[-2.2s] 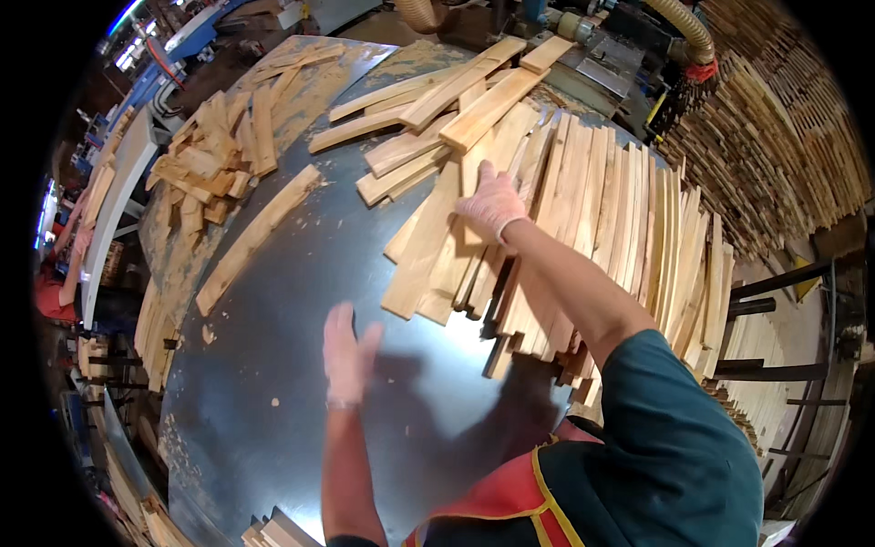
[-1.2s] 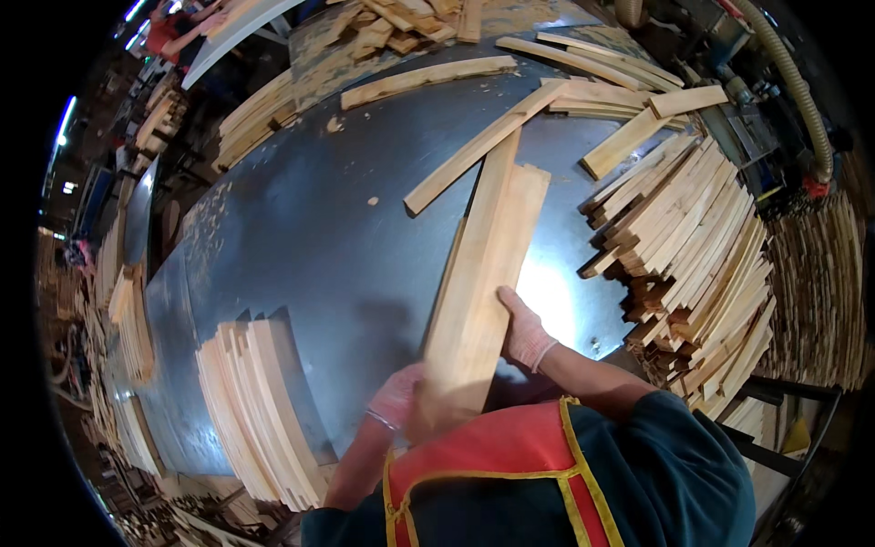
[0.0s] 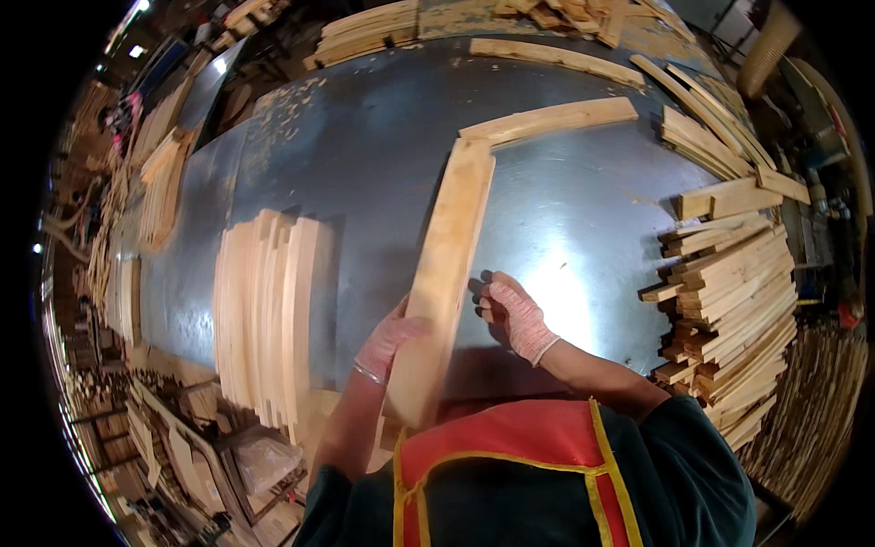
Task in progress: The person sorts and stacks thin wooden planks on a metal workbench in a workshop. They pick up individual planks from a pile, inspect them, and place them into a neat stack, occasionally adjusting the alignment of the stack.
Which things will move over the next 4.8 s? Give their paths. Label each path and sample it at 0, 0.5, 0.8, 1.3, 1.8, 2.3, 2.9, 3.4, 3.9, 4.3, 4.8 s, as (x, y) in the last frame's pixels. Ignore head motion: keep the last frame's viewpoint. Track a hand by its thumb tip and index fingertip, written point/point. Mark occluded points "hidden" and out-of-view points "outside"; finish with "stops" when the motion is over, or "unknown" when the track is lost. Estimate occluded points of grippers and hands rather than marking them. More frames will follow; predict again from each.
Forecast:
bundle of pale wooden planks: (440, 280) (426, 263) (352, 283) (311, 293) (315, 303) (315, 303) (315, 303) hidden hidden hidden hidden
pale wooden plank: (550, 118) (550, 118) (550, 118) (550, 118) (564, 119) (498, 171) (326, 294) (333, 291) hidden hidden hidden
pale wooden plank: (718, 198) (718, 198) (718, 198) (718, 198) (647, 155) (589, 168) (326, 231) (321, 325) (338, 290) (337, 303) (337, 303)
knotty wooden plank: hidden hidden hidden (613, 176) (613, 176) (613, 176) (613, 176) (613, 176) (613, 176) (614, 166) (484, 169)
pale wooden plank: hidden hidden hidden hidden hidden (768, 175) (768, 175) (768, 175) (665, 187) (596, 201) (596, 201)
left hand: (432, 319)/(434, 286) (440, 306)/(407, 263) (364, 326)/(333, 290) (326, 331)/(294, 298) (494, 160)/(485, 126) (453, 228)/(477, 229) (366, 322)/(323, 292) (315, 341)/(311, 314) (345, 295)/(318, 254) (523, 301)/(507, 248) (474, 300)/(442, 248)
right hand: (493, 285)/(488, 275) (425, 355)/(428, 316) (466, 331)/(472, 309) (605, 223)/(614, 205) (631, 200)/(617, 169) (581, 175)/(573, 183) (351, 286)/(337, 292) (400, 322)/(373, 275) (662, 202)/(643, 158) (608, 193)/(588, 151) (505, 175)/(493, 148)

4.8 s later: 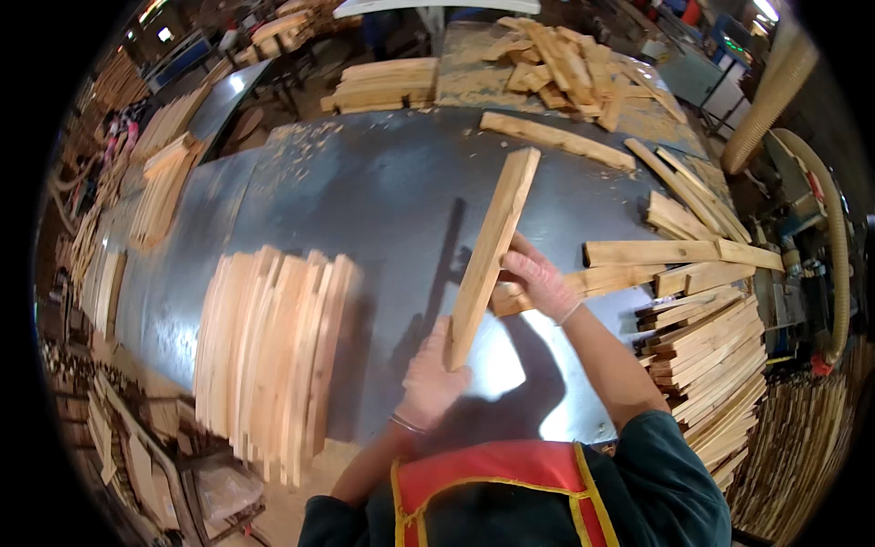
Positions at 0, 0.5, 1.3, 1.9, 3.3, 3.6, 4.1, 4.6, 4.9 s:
knotty wooden plank: (492, 253) (260, 376) hidden hidden hidden hidden hidden hidden hidden
pale wooden plank: (581, 284) (496, 291) (336, 342) (346, 309) (346, 309) hidden hidden hidden hidden
pale wooden plank: (649, 252) (649, 252) (649, 252) (649, 252) (434, 352) (395, 353) (359, 326) hidden hidden
pale wooden plank: (749, 254) (749, 254) (749, 254) (692, 251) (457, 324) (416, 327) (346, 358) stops
knotty wooden plank: hidden hidden (653, 247) (653, 247) (653, 247) (653, 247) (564, 281) (528, 316) (508, 312)
knotty wooden plank: hidden hidden hidden (755, 259) (755, 259) (755, 259) (755, 259) (633, 263) (592, 219)
left hand: (464, 367)/(439, 316) (250, 407)/(244, 387) (259, 413)/(240, 394) (382, 376)/(372, 323) (431, 396)/(413, 371) (403, 370)/(382, 328) (455, 369)/(446, 319) (485, 381)/(470, 339) (503, 391)/(496, 366)
right hand: (507, 259)/(496, 230) (476, 304)/(474, 269) (357, 358)/(363, 347) (622, 283)/(611, 248) (437, 402)/(458, 366) (420, 423)/(413, 401) (546, 297)/(539, 278) (654, 273)/(639, 240) (592, 239)/(587, 199)

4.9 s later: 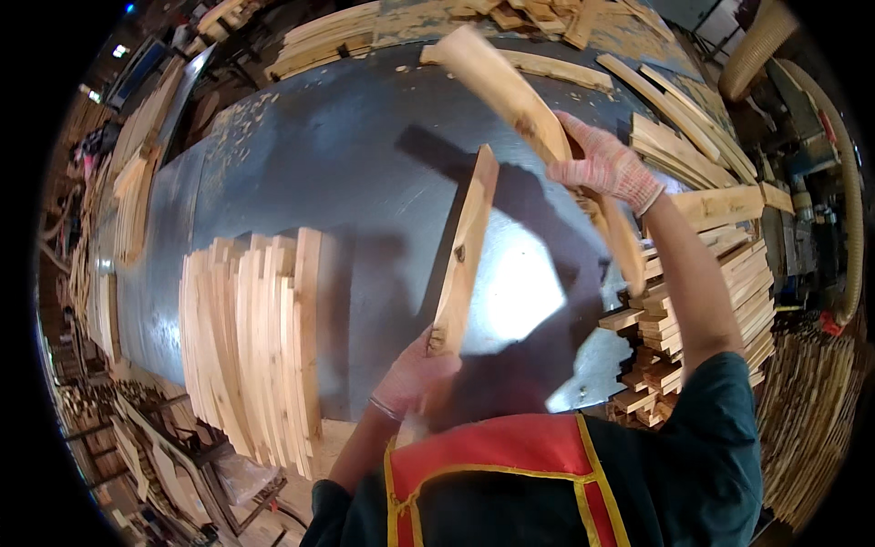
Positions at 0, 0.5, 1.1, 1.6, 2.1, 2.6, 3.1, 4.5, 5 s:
knotty wooden plank: (461, 267) (397, 293) (298, 323) hidden hidden hidden hidden hidden hidden
knotty wooden plank: (554, 148) (394, 297) (312, 331) (320, 318) (320, 318) (320, 318) hidden hidden hidden
pale wooden plank: (711, 208) (711, 208) (711, 208) (699, 218) (511, 274) (472, 268) (550, 263) (523, 186) (669, 242)
left hand: (458, 360)/(455, 328) (430, 359)/(399, 331) (258, 409)/(231, 383) (384, 372)/(371, 319) (477, 312)/(466, 266) (456, 326)/(477, 310) (451, 366)/(446, 322) (516, 239)/(509, 210) (657, 262)/(654, 249)
right hand: (544, 175)/(542, 124) (390, 305)/(405, 303) (469, 313)/(482, 285) (663, 236)/(652, 200) (627, 187)/(631, 161) (495, 326)/(480, 313) (481, 324)/(490, 291) (562, 315)/(556, 273) (565, 386)/(567, 334)

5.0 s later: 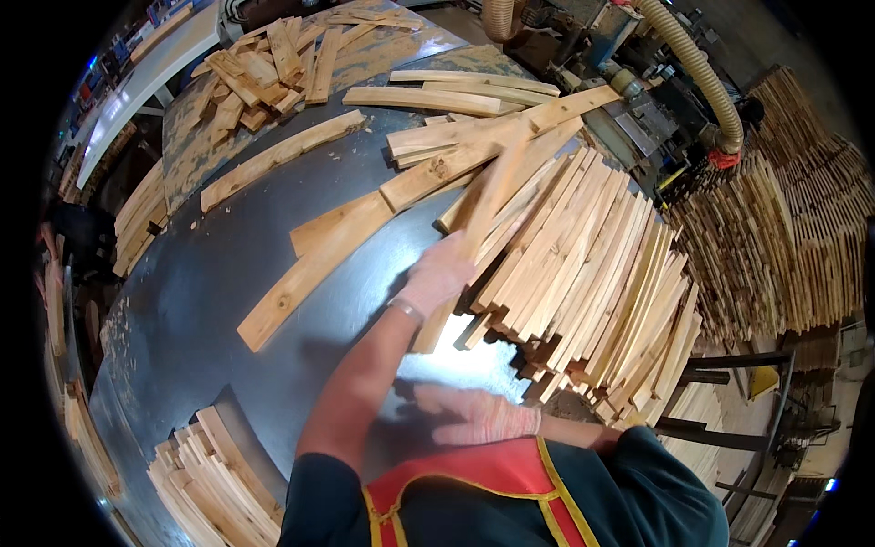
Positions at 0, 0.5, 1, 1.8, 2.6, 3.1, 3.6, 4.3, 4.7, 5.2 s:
pale wooden plank: (479, 230) (505, 217) hidden hidden hidden hidden hidden hidden hidden hidden
pale wooden plank: (314, 269) (314, 269) (314, 269) (314, 269) (292, 307) (297, 419) (257, 477) (255, 477) hidden hidden
knotty wooden plank: (451, 164) (448, 153) (402, 217) (465, 191) (453, 236) hidden hidden hidden hidden hidden
pale wooden plank: hidden hidden hidden (442, 184) (442, 184) (442, 184) (442, 184) (363, 326) (252, 483) (255, 481)
pale wooden plank: hidden hidden hidden hidden (524, 118) (524, 118) (524, 118) (524, 118) (415, 263) (333, 376)
left hand: (472, 261)/(467, 248) (416, 200)/(403, 156) (415, 374)/(417, 342) (407, 319)/(397, 280) (286, 345)/(266, 312) (347, 455)/(345, 438) (302, 517)/(263, 507) (361, 411)/(338, 393) (300, 518)/(281, 515) (353, 449)/(310, 427)
right hand: (437, 437)/(417, 389) (475, 391)/(456, 349) (462, 304)/(434, 292) (474, 249)/(483, 237) (501, 218)/(505, 214) (421, 314)/(418, 289) (415, 260)/(397, 231) (373, 343)/(352, 331) (386, 307)/(418, 294) (352, 373)/(355, 347)

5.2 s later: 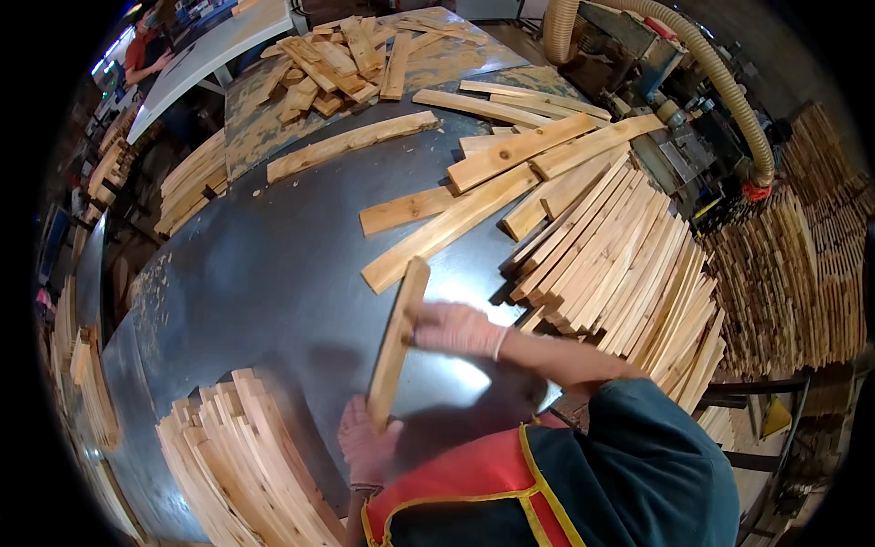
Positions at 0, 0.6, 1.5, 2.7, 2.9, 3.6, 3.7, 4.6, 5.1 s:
pale wooden plank: (396, 342) (328, 402) (289, 444) hidden hidden hidden hidden hidden hidden
pale wooden plank: (451, 226) (386, 237) (429, 267) (317, 404) (308, 450) (288, 438) hidden hidden hidden
pale wooden plank: (597, 142) (597, 142) (597, 142) (359, 294) (347, 379) (306, 436) (306, 436) (306, 436) hidden
pale wooden plank: hidden hidden (561, 195) (561, 195) (561, 195) (522, 232) (524, 231) (509, 188) (510, 178)
pale wooden plank: hidden hidden hidden (569, 175) (569, 175) (569, 175) (569, 175) (545, 142) (592, 102)
left hand: (390, 426)/(350, 398) (367, 477)/(360, 476) (330, 498)/(297, 484) (363, 474)/(334, 453) (353, 509)/(315, 501) (380, 427)/(345, 394) (398, 402)/(368, 366) (508, 273)/(495, 237) (468, 222)/(461, 202)
right hand: (413, 343)/(416, 322) (403, 254)/(382, 215) (430, 278)/(429, 249) (364, 258)/(361, 244) (334, 353)/(342, 326) (509, 258)/(480, 239) (512, 259)/(491, 247) (552, 167)/(537, 136) (588, 118)/(588, 96)

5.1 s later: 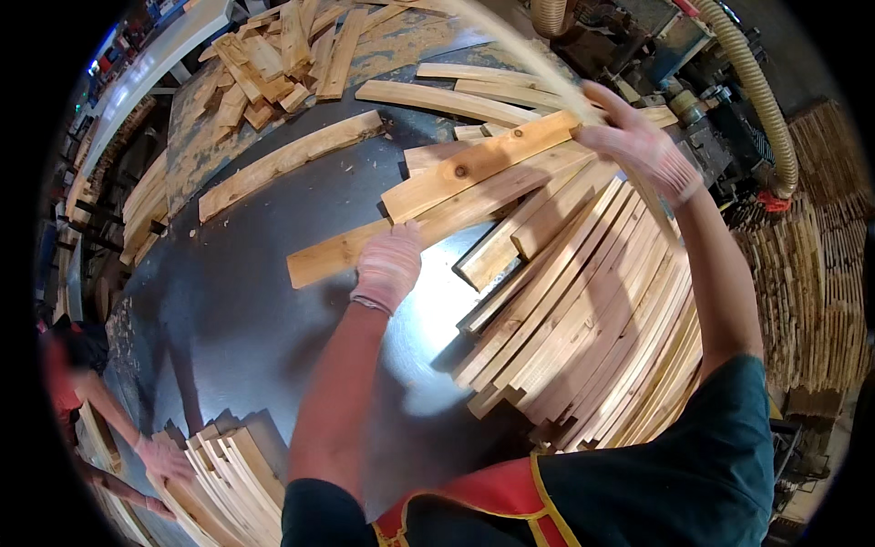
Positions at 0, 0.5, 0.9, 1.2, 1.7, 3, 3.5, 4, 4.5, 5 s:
pale wooden plank: (472, 205) (435, 338) (509, 396) (625, 394) (672, 342) (623, 392) (643, 380) (642, 334) (646, 343) (646, 346)
pale wooden plank: (591, 116) (650, 385) outside (662, 495) (734, 403) (672, 489) (709, 456) (722, 380) (707, 363) (703, 362)
pale wooden plank: hidden hidden hidden hidden (611, 246) (555, 290) (549, 269) (612, 166) (569, 202) (507, 215)
left hand: (420, 259)/(411, 233) (358, 404)/(374, 404) (424, 477)/(420, 451) (547, 495)/(539, 436) (603, 385)/(601, 334) (458, 355)/(441, 334) (452, 327)/(456, 299) (485, 331)/(482, 299) (505, 244)/(485, 216) (399, 262)/(384, 246)
right hand: (583, 133)/(586, 93) (669, 307)/(646, 304) (595, 400)/(585, 389) (623, 375)/(617, 344) (676, 347)/(667, 340) (628, 397)/(621, 381) (647, 391)/(640, 373) (646, 348)/(638, 331) (646, 354)/(643, 342) (649, 359)/(641, 349)

